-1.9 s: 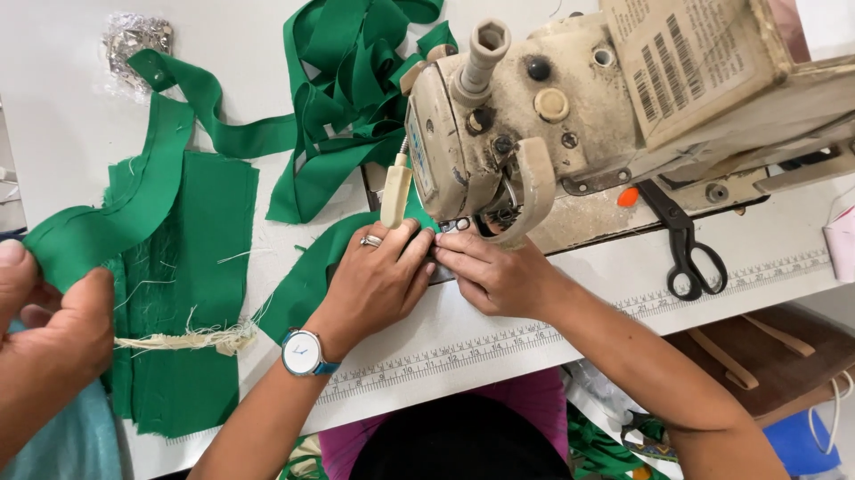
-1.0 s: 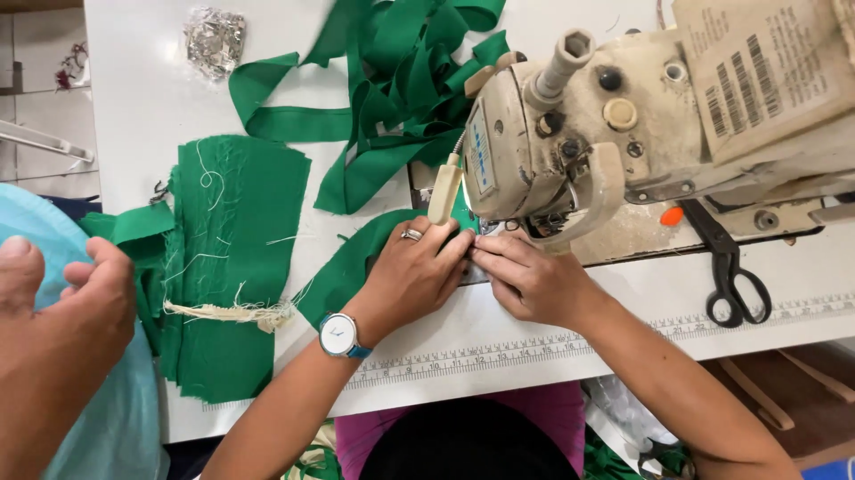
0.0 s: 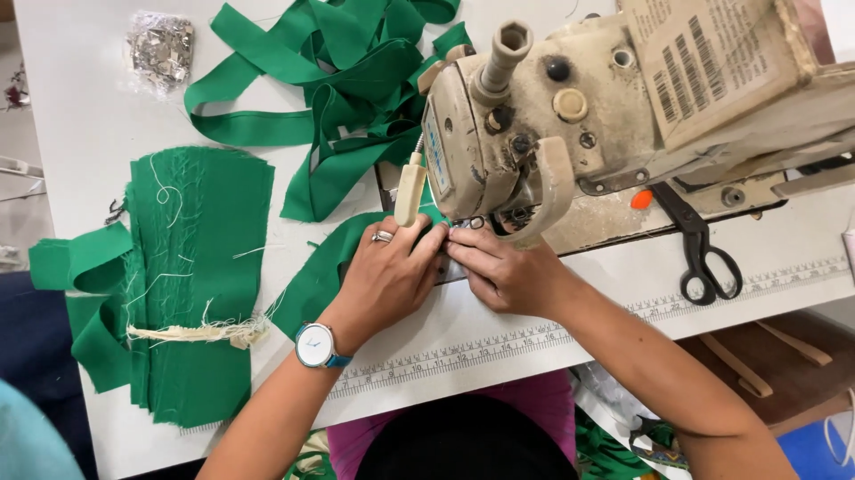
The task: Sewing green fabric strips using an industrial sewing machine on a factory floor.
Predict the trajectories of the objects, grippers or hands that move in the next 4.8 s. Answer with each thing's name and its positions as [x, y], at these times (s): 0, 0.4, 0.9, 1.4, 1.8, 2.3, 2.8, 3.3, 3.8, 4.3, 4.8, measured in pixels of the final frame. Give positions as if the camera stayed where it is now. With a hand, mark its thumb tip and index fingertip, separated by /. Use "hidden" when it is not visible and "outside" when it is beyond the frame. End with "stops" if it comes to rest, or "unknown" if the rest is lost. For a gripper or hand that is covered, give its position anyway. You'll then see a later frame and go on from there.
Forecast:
green fabric strip: [329, 264] [334, 257] [332, 252] [326, 252] [309, 260] [291, 268] [304, 218] stops
green fabric strip: hidden hidden hidden hidden hidden hidden [240, 206] [242, 203] [223, 225] [443, 383] [468, 386]
left hand: [439, 255]/[445, 225] [442, 263]/[447, 240] [427, 267]/[443, 241] [423, 257]/[439, 230] [417, 241]/[426, 219] [415, 217]/[409, 168] [241, 228]/[222, 223] [223, 226]/[217, 220] [194, 227]/[189, 217] [418, 356]/[386, 288] [443, 361]/[456, 349]
right hand: [466, 264]/[444, 249] [473, 258]/[451, 245] [480, 259]/[453, 244] [482, 256]/[455, 240] [482, 257]/[453, 239] [480, 254]/[457, 232] [486, 252]/[470, 235] [378, 294]/[366, 274] [356, 304]/[351, 286] [442, 352]/[440, 332] [489, 341]/[473, 335]

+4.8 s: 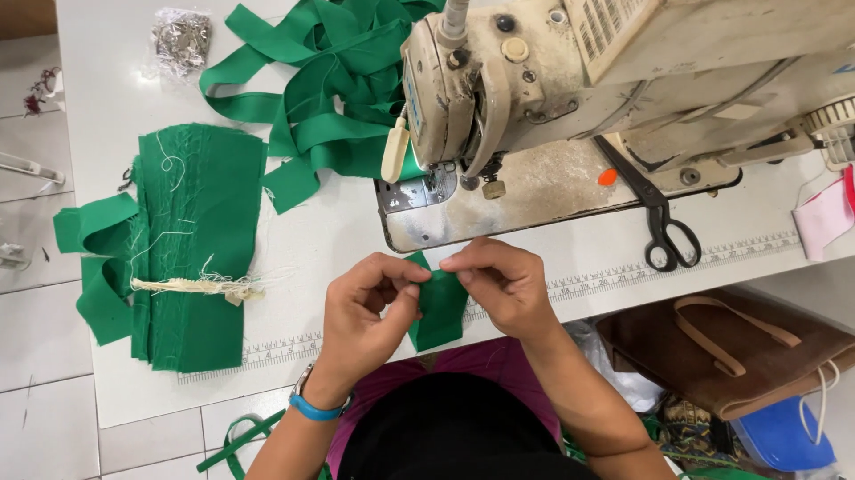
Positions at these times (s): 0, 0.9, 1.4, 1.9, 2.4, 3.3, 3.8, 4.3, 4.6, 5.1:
green fabric strip: [438, 307] [415, 381] [433, 304] [437, 302] [430, 294] [314, 243] [304, 220] stops
left hand: [416, 287]/[428, 275] [401, 343]/[404, 342] [415, 257]/[420, 253] [420, 261]/[424, 264] [417, 270]/[431, 236] [416, 237]/[433, 200] [412, 221]/[431, 186] [408, 226]/[430, 193] [410, 231]/[427, 202] [407, 235]/[425, 203]
right hand: [457, 268]/[443, 263] [432, 337]/[435, 336] [452, 258]/[442, 255] [453, 258]/[446, 259] [451, 264]/[448, 251] [443, 245]/[435, 229] [441, 235]/[428, 210] [442, 238]/[427, 213] [444, 236]/[427, 208] [451, 228]/[433, 205]

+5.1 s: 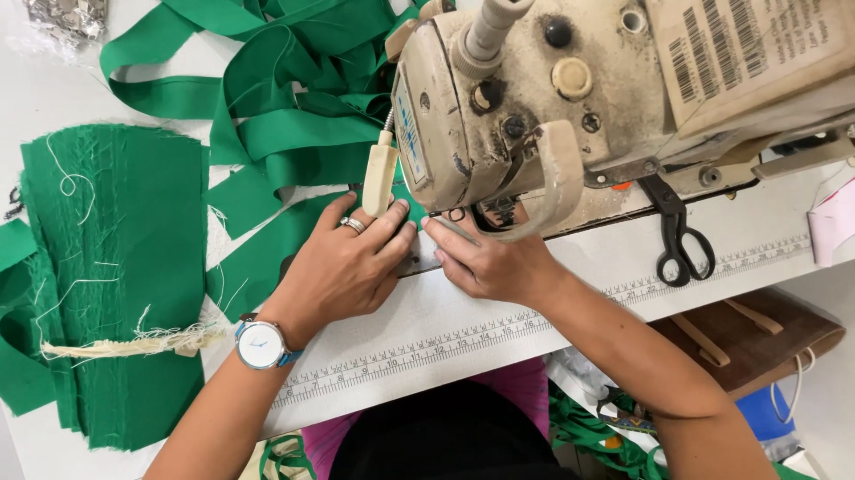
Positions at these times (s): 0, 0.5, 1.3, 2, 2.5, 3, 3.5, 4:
green fabric strip: [267, 256] [259, 254] [361, 199] [271, 230] stops
green fabric strip: hidden hidden hidden [136, 231] [477, 417] [469, 391] [450, 373] [438, 345]
left hand: [395, 261]/[416, 223] [385, 234]/[400, 207] [364, 140]/[349, 124] [83, 257]/[87, 255] [454, 394]/[434, 327] [445, 382]/[451, 374] [432, 329]/[437, 318] [413, 281]/[424, 280]
right hand: [448, 254]/[425, 226] [443, 249]/[422, 216] [459, 235]/[447, 208] [458, 252]/[448, 236] [462, 388]/[450, 375] [483, 351]/[467, 355] [456, 320]/[446, 313] [451, 283]/[443, 285]

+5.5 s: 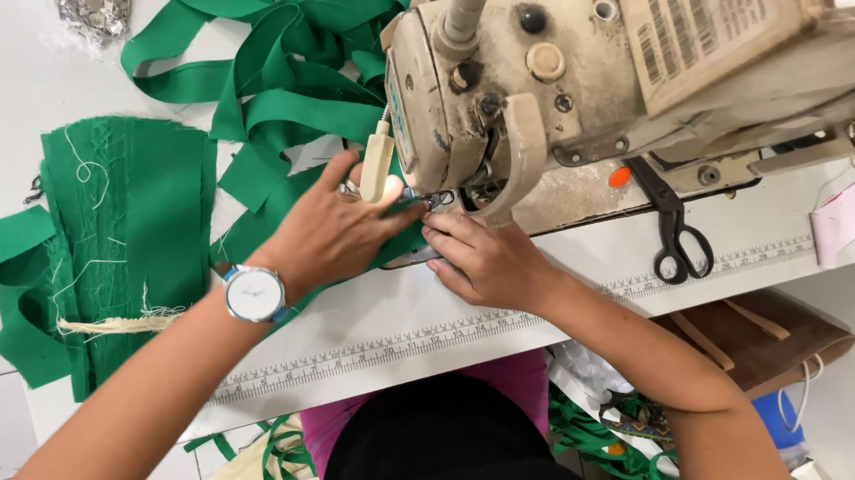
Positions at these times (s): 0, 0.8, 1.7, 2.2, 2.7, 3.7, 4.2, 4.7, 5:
green fabric strip: [387, 247] [280, 269] [272, 269] [269, 266] [281, 214] [298, 263] stops
green fabric strip: hidden hidden hidden hidden hidden [400, 280] [410, 293] stops
left hand: [374, 226]/[424, 211] [396, 231]/[412, 198] [390, 234]/[405, 203] [392, 233]/[403, 203] [379, 219]/[383, 197] [416, 282]/[405, 274] [412, 239]/[413, 226] [411, 247]/[415, 242] [405, 243]/[414, 231]
right hand: [433, 264]/[425, 238] [430, 241]/[417, 218] [431, 238]/[410, 206] [438, 234]/[414, 202] [435, 243]/[411, 213] [419, 260]/[416, 256] [432, 232]/[424, 228] [437, 243]/[424, 231] [434, 240]/[426, 229]

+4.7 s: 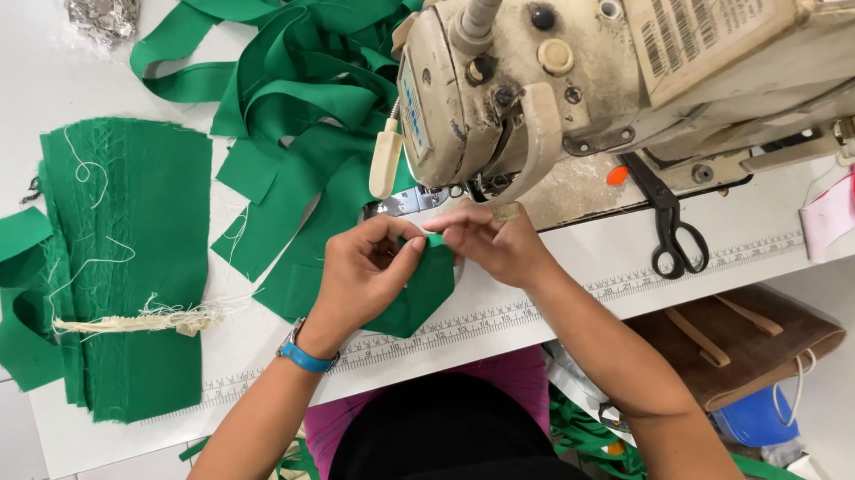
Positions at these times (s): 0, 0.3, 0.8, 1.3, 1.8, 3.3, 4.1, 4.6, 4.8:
green fabric strip: [421, 287] [421, 284] [426, 276] [434, 273] [434, 242] [381, 217] [304, 211] [298, 211] [290, 209]
left hand: [419, 242]/[423, 237] [413, 238]/[422, 226] [410, 222]/[417, 214] [405, 224]/[413, 227] [448, 251]/[418, 223] [369, 206]/[414, 200] [399, 228]/[410, 214] [394, 220]/[410, 204] [390, 213]/[402, 201]
right hand: [445, 237]/[432, 226] [441, 235]/[433, 225] [436, 222]/[428, 219] [443, 220]/[429, 222] [448, 247]/[437, 229] [439, 246]/[423, 225] [440, 234]/[421, 207] [448, 230]/[421, 200] [448, 227]/[419, 203]

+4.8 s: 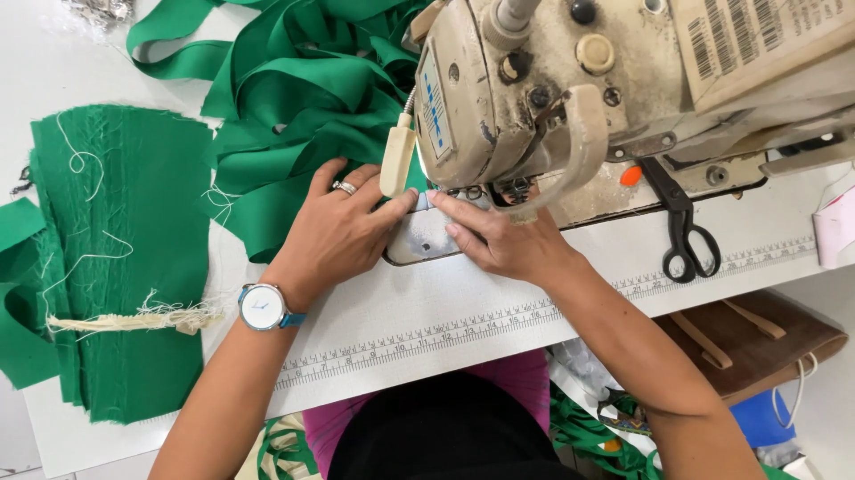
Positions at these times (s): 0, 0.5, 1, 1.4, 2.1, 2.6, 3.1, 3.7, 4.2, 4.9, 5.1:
green fabric strip: [294, 207] [346, 196] [293, 250] stops
green fabric strip: hidden hidden [175, 164] [170, 216] [467, 360] [465, 371] [467, 370] [461, 365] [452, 348] stops
left hand: [397, 211]/[410, 198] [341, 175]/[323, 183] [166, 168]/[135, 162] [144, 228]/[128, 241] [433, 316]/[420, 271] [445, 326]/[441, 317] [446, 331]/[456, 314] [446, 319]/[453, 302] [443, 283]/[446, 282] [445, 265]/[444, 270] [452, 272]/[447, 273]
right hand: [456, 227]/[427, 201] [476, 217]/[451, 195] [484, 213]/[467, 202] [474, 235]/[463, 220] [473, 302]/[461, 292] [474, 326]/[461, 319] [471, 322]/[462, 310] [469, 319]/[461, 301] [473, 283]/[464, 274] [472, 267]/[467, 269] [467, 271]/[468, 274]

